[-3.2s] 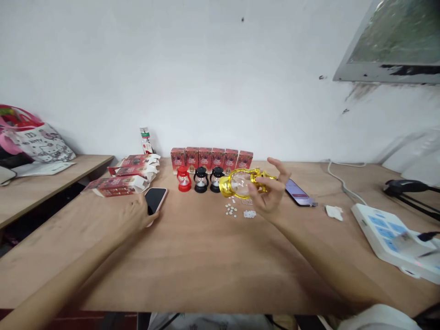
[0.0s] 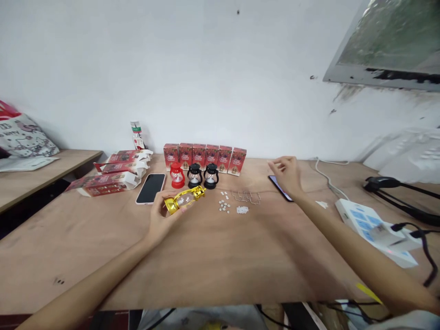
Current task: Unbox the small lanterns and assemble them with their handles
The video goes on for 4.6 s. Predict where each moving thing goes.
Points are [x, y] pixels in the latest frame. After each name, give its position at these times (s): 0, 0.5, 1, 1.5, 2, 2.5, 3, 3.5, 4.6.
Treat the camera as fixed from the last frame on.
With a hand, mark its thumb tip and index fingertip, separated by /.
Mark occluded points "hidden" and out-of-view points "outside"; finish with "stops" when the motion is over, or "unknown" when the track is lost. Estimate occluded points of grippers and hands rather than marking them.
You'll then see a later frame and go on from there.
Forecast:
shiny gold lantern: [184, 200] [190, 208] [179, 210] [191, 223] [184, 211] [188, 216] [188, 219] [188, 219] [191, 217]
thin wire handle: [272, 170] [260, 199] stops
small white battery cover: hidden hidden [179, 211] [194, 223] [186, 211] [190, 216] [192, 220] [193, 220] [197, 219]
left hand: [186, 207]/[176, 197] [189, 216]/[181, 200] [186, 213]/[182, 201] [193, 221]/[200, 210] [187, 214]/[189, 202] [189, 218]/[193, 208] stops
right hand: [270, 163]/[270, 167] [265, 200]/[264, 203] [220, 204]/[219, 200] [197, 220]/[196, 222] [219, 189]/[220, 193] [227, 190]/[223, 191] [196, 220]/[196, 218] [196, 223]/[193, 220] [201, 222]/[200, 231]

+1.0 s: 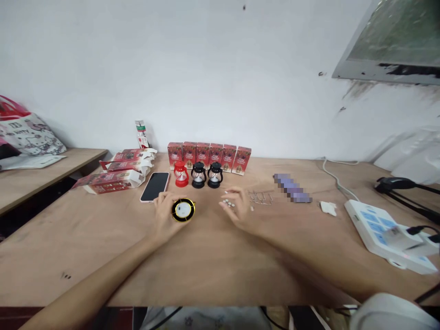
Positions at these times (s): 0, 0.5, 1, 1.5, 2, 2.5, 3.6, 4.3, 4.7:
shiny gold lantern: [183, 209] [195, 222] [188, 209] [192, 215] [192, 218] [192, 217] [194, 216] [190, 213] [190, 215]
small white battery cover: [183, 210] [198, 222] [190, 210] [195, 215] [196, 218] [197, 219] [201, 218] [247, 209] [244, 208]
left hand: [190, 211]/[186, 200] [198, 220]/[204, 209] [191, 213]/[193, 201] [193, 216]/[197, 207] [196, 218]/[199, 209] [196, 219]/[198, 208] [195, 217]/[198, 207] [189, 216]/[193, 206] [186, 218]/[194, 209]
right hand: [225, 203]/[224, 199] [201, 219]/[200, 221] [223, 188]/[224, 192] [231, 189]/[227, 190] [200, 219]/[200, 217] [200, 222]/[197, 219] [206, 221]/[205, 230] [246, 206]/[242, 208] [243, 208]/[239, 206]

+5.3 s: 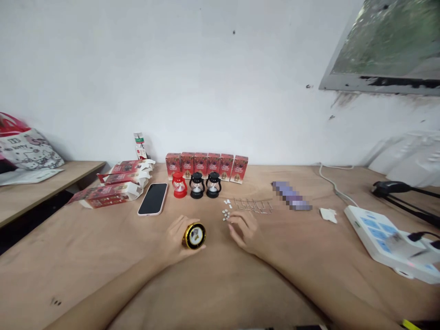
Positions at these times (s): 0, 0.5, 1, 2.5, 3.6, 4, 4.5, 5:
shiny gold lantern: [194, 236] [200, 242] [198, 236] [198, 234] [198, 228] [198, 228] [190, 219] [187, 218]
left hand: [204, 244]/[200, 224] [205, 245]/[209, 223] [203, 239]/[200, 228] [204, 239]/[201, 224] [204, 234]/[206, 217] [192, 237]/[204, 217] [183, 228]/[188, 214] [183, 227]/[190, 214]
right hand: [232, 225]/[227, 224] [209, 242]/[207, 240] [208, 237]/[204, 240] [209, 232]/[207, 234] [210, 230]/[205, 223] [212, 235]/[203, 224] [199, 258]/[199, 229] [219, 219]/[219, 210]

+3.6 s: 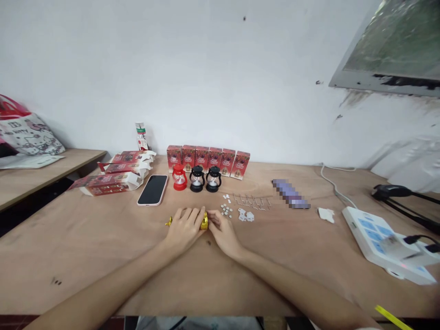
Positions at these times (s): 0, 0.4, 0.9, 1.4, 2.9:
shiny gold lantern: [196, 220] [195, 220] [188, 210] [185, 209] [186, 215]
left hand: [202, 226]/[204, 210] [189, 228]/[202, 210] [181, 219]/[187, 206] [180, 218]/[188, 206] [185, 209]/[183, 206]
right hand: [208, 222]/[202, 215] [209, 228]/[201, 216] [195, 248]/[197, 221] [216, 213]/[218, 203] [213, 228]/[200, 221]

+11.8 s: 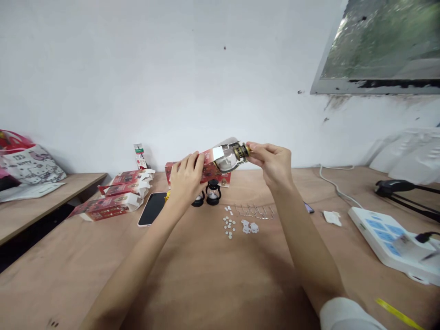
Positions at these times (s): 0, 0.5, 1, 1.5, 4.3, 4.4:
red cardboard lantern box: [203, 166] [178, 153] [187, 167] [184, 167] [99, 220] [99, 220]
dark bronze lantern: [230, 155] [251, 182] [244, 189] [244, 189] [249, 185] [248, 181]
left hand: [203, 178]/[205, 155] [180, 148]/[175, 146] [181, 155]/[187, 159] unknown
right hand: [251, 144]/[253, 152] [256, 171]/[253, 173] [227, 162]/[222, 163] [199, 193]/[201, 192] [249, 186]/[246, 177] [251, 182]/[246, 173]

